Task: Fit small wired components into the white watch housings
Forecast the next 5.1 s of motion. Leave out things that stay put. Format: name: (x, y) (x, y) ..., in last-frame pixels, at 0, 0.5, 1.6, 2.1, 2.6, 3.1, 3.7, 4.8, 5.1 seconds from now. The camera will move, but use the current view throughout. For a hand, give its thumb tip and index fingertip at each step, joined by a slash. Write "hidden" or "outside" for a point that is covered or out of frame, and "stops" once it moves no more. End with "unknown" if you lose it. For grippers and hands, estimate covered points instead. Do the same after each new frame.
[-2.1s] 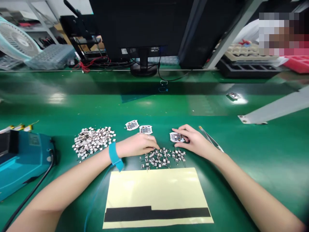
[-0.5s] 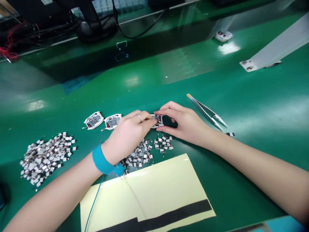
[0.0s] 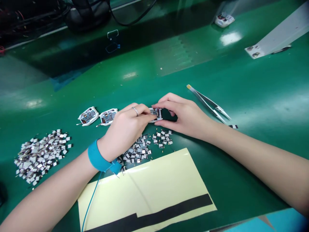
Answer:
left hand: (152, 118)/(156, 118) (153, 118)/(156, 116) (152, 119)/(155, 117) (152, 120)/(154, 118) (152, 119)/(154, 119) (152, 119)/(155, 119) (154, 120)/(156, 119) (147, 120)/(151, 123) (148, 121)/(151, 122)
right hand: (157, 123)/(153, 108) (157, 122)/(153, 108) (158, 122)/(153, 108) (157, 122)/(153, 108) (158, 122)/(153, 108) (157, 122)/(154, 109) (172, 104)/(162, 106) (156, 121)/(153, 121) (156, 120)/(159, 122)

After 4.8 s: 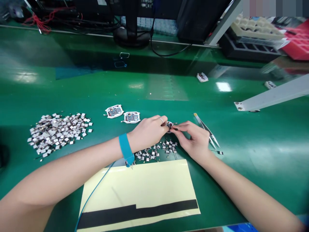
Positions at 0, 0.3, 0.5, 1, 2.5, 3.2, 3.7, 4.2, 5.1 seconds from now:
white watch housing: (168, 126) (168, 127) (169, 126) (166, 126) (172, 132) (172, 132) (164, 126) (143, 115) (143, 115)
white watch housing: (202, 77) (202, 77) (202, 77) (202, 77) (202, 77) (202, 77) (202, 77) (192, 91) (169, 120)
left hand: (163, 128)/(163, 131) (164, 128)/(164, 131) (163, 128)/(166, 130) (168, 130)/(171, 123) (176, 142)/(185, 112) (177, 143)/(180, 117) (165, 132)/(167, 111) (157, 135)/(158, 142) (169, 126)/(168, 127)
right hand: (173, 130)/(173, 130) (173, 130)/(176, 132) (178, 124)/(183, 127) (195, 120)/(196, 121) (185, 131)/(179, 128) (180, 128)/(179, 129) (176, 109)/(169, 114) unknown

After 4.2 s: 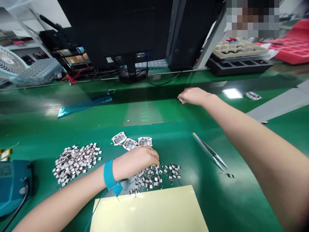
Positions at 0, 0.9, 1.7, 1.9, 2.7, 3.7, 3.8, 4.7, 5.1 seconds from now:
white watch housing: (179, 120) (169, 144) (178, 147) (180, 148) (181, 148) (180, 148) stops
left hand: (156, 161)/(159, 168) (167, 151)/(168, 151) (174, 151)/(174, 150) (174, 152)/(174, 150) (174, 152)/(174, 150) stops

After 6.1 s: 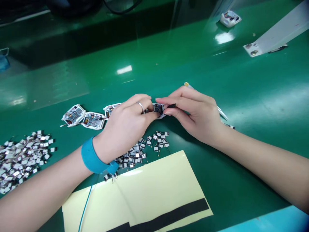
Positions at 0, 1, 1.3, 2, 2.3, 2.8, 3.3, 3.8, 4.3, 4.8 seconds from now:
white watch housing: (158, 110) (157, 114) (158, 118) (153, 121) (155, 120) (156, 118) (157, 122) (150, 117) (129, 113) (119, 111)
white watch housing: (230, 19) (230, 19) (230, 19) (230, 19) (230, 19) (230, 19) (230, 19) (230, 19) (194, 26) (195, 38)
left hand: (155, 116)/(157, 116) (146, 119)/(159, 82) (157, 125)/(167, 88) (160, 133)/(162, 84) (161, 131)/(158, 86) (167, 135)/(152, 85) (169, 138)/(152, 97) (164, 132)/(152, 96) (128, 119)/(130, 102) (171, 137)/(169, 137)
right hand: (165, 109)/(156, 103) (174, 98)/(168, 103) (166, 116)/(163, 117) (160, 112)/(155, 114) (170, 110)/(151, 108) (157, 106)/(160, 111) (163, 112)/(163, 113) (156, 115)/(160, 118) (194, 27)/(188, 19) (200, 36)/(201, 36)

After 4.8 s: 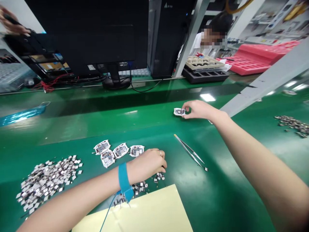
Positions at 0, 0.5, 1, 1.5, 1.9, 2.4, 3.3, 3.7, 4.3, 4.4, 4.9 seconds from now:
white watch housing: (180, 112) (166, 151) (164, 155) (169, 151) (172, 153) (174, 155) (174, 155) (173, 155) (170, 155) (169, 155) (162, 156)
left hand: (167, 171)/(166, 171) (153, 153)/(156, 154) (158, 157)/(161, 156) (163, 155)/(165, 155) (164, 157)/(165, 157) (164, 157)/(164, 156) (164, 158)/(164, 157) (164, 158)/(164, 158) (163, 158)/(165, 158) (162, 159)/(165, 158) (158, 158)/(163, 159)
right hand: (182, 114)/(183, 112) (169, 153)/(164, 145) (167, 152)/(165, 153) (170, 160)/(164, 143) (168, 160)/(165, 148) (168, 160)/(165, 151) (169, 159)/(165, 151) (169, 160)/(165, 152) (177, 150)/(173, 153) (176, 151)/(170, 149) (171, 157)/(174, 157)

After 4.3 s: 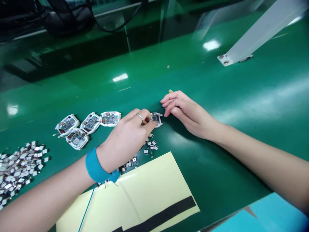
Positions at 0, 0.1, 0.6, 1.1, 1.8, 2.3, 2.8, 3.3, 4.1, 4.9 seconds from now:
white watch housing: (155, 120) (155, 120) (153, 120) (152, 119) (147, 127) (143, 122) (145, 116) (147, 123) (143, 118) (145, 126)
left hand: (151, 125)/(155, 125) (150, 126)/(155, 124) (146, 126)/(153, 125) (146, 126)/(149, 128) (135, 127)/(151, 104) (146, 129)/(152, 98) (147, 128)/(147, 86) (153, 134)/(148, 86) (154, 136)/(136, 88) (153, 141)/(141, 96)
right hand: (170, 111)/(165, 116) (170, 113)/(162, 111) (161, 123)/(166, 121) (157, 123)/(162, 126) (165, 107)/(166, 112) (150, 123)/(150, 124) (152, 114)/(150, 113) (155, 110)/(146, 113) (146, 107)/(145, 110) (157, 117)/(149, 121)

